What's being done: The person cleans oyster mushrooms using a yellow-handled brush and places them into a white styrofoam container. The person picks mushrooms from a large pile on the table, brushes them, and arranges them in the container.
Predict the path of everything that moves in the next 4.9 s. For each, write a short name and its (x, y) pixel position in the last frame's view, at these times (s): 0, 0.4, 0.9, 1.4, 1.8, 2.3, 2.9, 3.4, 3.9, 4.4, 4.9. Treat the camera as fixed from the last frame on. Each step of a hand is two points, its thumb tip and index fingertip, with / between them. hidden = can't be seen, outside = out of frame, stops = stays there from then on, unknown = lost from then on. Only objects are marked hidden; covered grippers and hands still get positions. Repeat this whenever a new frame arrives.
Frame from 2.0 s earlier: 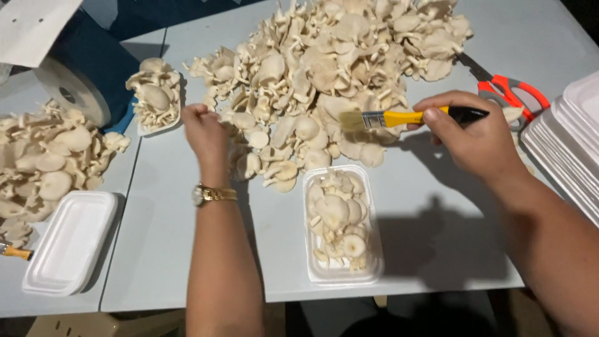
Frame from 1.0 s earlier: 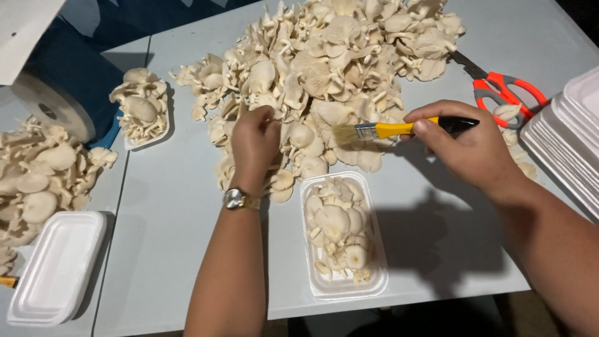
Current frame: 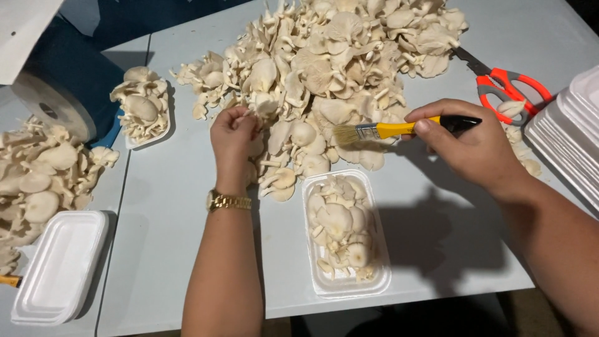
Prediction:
yellow-handled brush: (404, 129) (407, 126) (400, 124) (402, 124) (404, 125) (416, 115) (417, 114) (417, 115) (417, 114) (415, 117) (422, 105)
round-capped oyster mushroom: (263, 110) (282, 118) (309, 139) (316, 140) (315, 140) (311, 151) (328, 191) (328, 191) (333, 185) stops
broad fan-shaped oyster mushroom: hidden hidden hidden hidden hidden hidden hidden hidden hidden (297, 77) (306, 110)
left hand: (253, 117)/(251, 113) (270, 125)/(268, 117) (305, 135)/(310, 125) (311, 142)/(307, 117) (309, 140)/(306, 120) (303, 155)/(316, 138) (332, 193)/(349, 191) (337, 192)/(342, 189) (256, 124)/(266, 129) (309, 79)/(302, 68) (287, 106)/(292, 99)
right hand: (417, 123)/(409, 120) (420, 122)/(410, 117) (426, 115)/(408, 114) (426, 113)/(410, 114) (432, 119)/(415, 116) (434, 103)/(420, 106) (434, 103)/(421, 106) (430, 105)/(419, 107) (429, 107)/(419, 105) (429, 108)/(417, 105) (446, 102)/(430, 95)

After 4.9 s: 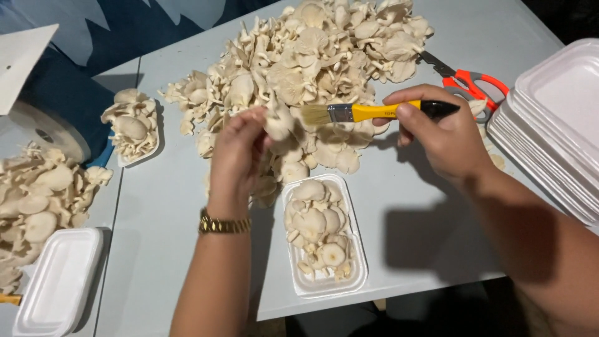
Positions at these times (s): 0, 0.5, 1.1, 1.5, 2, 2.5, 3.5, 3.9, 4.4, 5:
yellow-handled brush: (379, 112) (356, 132) (353, 133) (368, 119) (361, 131) (375, 119) stops
broad fan-shaped oyster mushroom: (278, 123) (288, 148) (294, 151) (293, 149) (292, 150) (292, 139) (287, 162) (298, 206) (287, 253) (329, 243)
left hand: (259, 120)/(264, 113) (271, 142)/(273, 135) (274, 143)/(279, 140) (275, 146)/(277, 139) (279, 155)/(281, 136) (281, 152)/(280, 144) (282, 168)/(278, 167) (300, 214)/(300, 217) (286, 283)/(284, 279) (336, 274)/(331, 269)
right hand: (399, 109)/(386, 103) (375, 129)/(364, 125) (373, 136)/(362, 126) (389, 115)/(378, 110) (380, 125)/(367, 124) (392, 109)/(380, 111) stops

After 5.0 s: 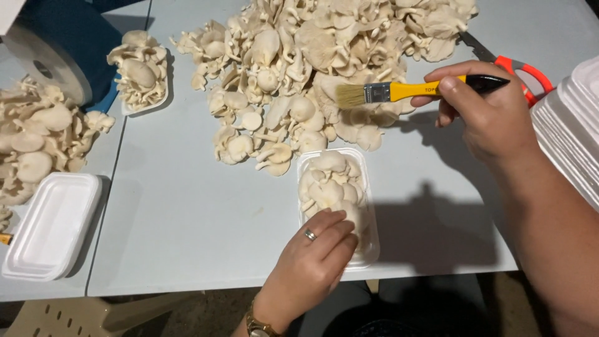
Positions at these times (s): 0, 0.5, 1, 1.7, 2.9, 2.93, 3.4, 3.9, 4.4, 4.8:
yellow-handled brush: (420, 90) (422, 87) (424, 87) (423, 87) (455, 66) (456, 67) (431, 77) (389, 105) (395, 105) (398, 102)
thin flat oyster mushroom: hidden hidden hidden hidden (345, 28) (345, 28) (316, 80) (313, 109) (311, 105) (321, 105)
left hand: (357, 245)/(352, 240) (284, 187)/(296, 173) (217, 75)/(227, 92) (255, 77)/(270, 89) (346, 23)/(347, 33) (344, 20)/(347, 31) (303, 90)/(303, 80) (306, 121)/(306, 100) (300, 116)/(293, 101) (322, 122)/(317, 101)
right hand: (441, 79)/(427, 82) (439, 78)/(426, 79) (442, 78)/(429, 77) (437, 80)/(425, 80) (462, 72)/(459, 59) (462, 71)/(459, 58) (451, 78)/(439, 68) (410, 104)/(398, 95) (415, 103)/(403, 96) (423, 98)/(405, 95)

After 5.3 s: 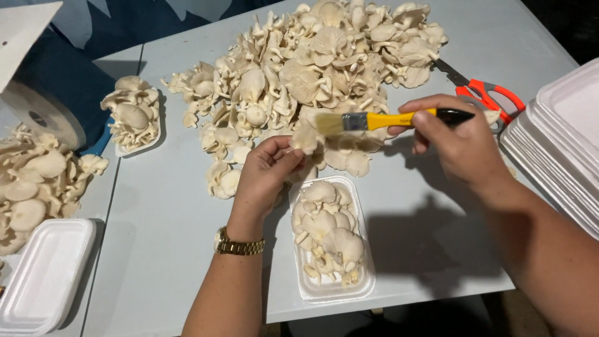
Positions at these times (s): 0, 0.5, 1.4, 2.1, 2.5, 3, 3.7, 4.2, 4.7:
yellow-handled brush: (393, 121) (379, 135) (377, 139) (397, 121) (383, 133) (395, 124) stops
thin flat oyster mushroom: (305, 139) (308, 144) (309, 149) (310, 150) (308, 151) (301, 262) (311, 265) stops
left hand: (302, 153)/(303, 147) (303, 155)/(307, 147) (305, 158)/(312, 146) (299, 158)/(303, 145) (297, 155)/(305, 148) (291, 281)/(291, 266) (320, 289)/(316, 285) (246, 265)/(255, 271) (167, 115)/(175, 127)
right hand: (414, 115)/(400, 112) (400, 131)/(387, 126) (397, 131)/(383, 129) (412, 115)/(400, 113) (401, 123)/(390, 122) (410, 113)/(401, 117) (405, 119)/(395, 122) (404, 118)/(396, 120) (403, 126)/(396, 120)

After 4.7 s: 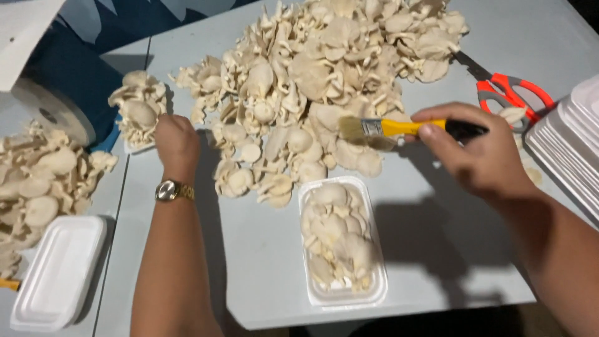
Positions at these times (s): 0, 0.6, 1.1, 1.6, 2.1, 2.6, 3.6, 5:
yellow-handled brush: (412, 128) (409, 134) (416, 131) (390, 146) (384, 151) (389, 149) (399, 138) (394, 145)
tiny oyster mushroom: hidden hidden (224, 113) (305, 153) (297, 158) (300, 157) (293, 175) (299, 194)
left hand: (175, 114)/(183, 125) (208, 100)/(218, 95) (218, 109)/(218, 101) (301, 157)/(297, 142) (293, 163)/(296, 146) (295, 164)/(294, 150) (287, 169)/(288, 168) (288, 188)/(290, 172)
right hand: (423, 129)/(415, 121) (423, 140)/(415, 128) (431, 133)/(420, 124) (416, 139)/(398, 136) (408, 148)/(393, 141) (412, 149)/(398, 140) (419, 136)/(405, 129) (412, 143)/(401, 136)

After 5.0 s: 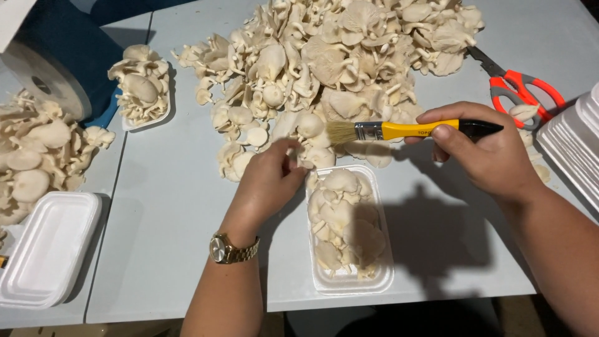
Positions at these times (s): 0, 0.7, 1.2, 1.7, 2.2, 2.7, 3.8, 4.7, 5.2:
yellow-handled brush: (414, 130) (414, 131) (415, 131) (415, 131) (418, 130) (421, 128) (418, 125) (422, 136) (431, 123)
tiny oyster mushroom: (310, 177) (311, 176) (312, 176) (316, 177) (304, 169) (355, 276) (348, 266) stops
small oyster mushroom: hidden hidden hidden hidden hidden hidden hidden (223, 69) (257, 131)
left hand: (300, 170)/(302, 155) (305, 164)/(311, 174) (311, 173)/(314, 176) (315, 179)/(315, 182) (300, 171)/(306, 172) (353, 300)/(352, 299) (262, 201)/(274, 187) (215, 77)/(225, 76) (241, 127)/(245, 124)
right hand: (433, 128)/(421, 121) (435, 129)/(422, 122) (434, 129)/(422, 121) (434, 129)/(422, 122) (438, 128)/(427, 119) (440, 123)/(427, 117) (438, 122)/(426, 116) (444, 145)/(436, 127) (452, 126)/(437, 116)

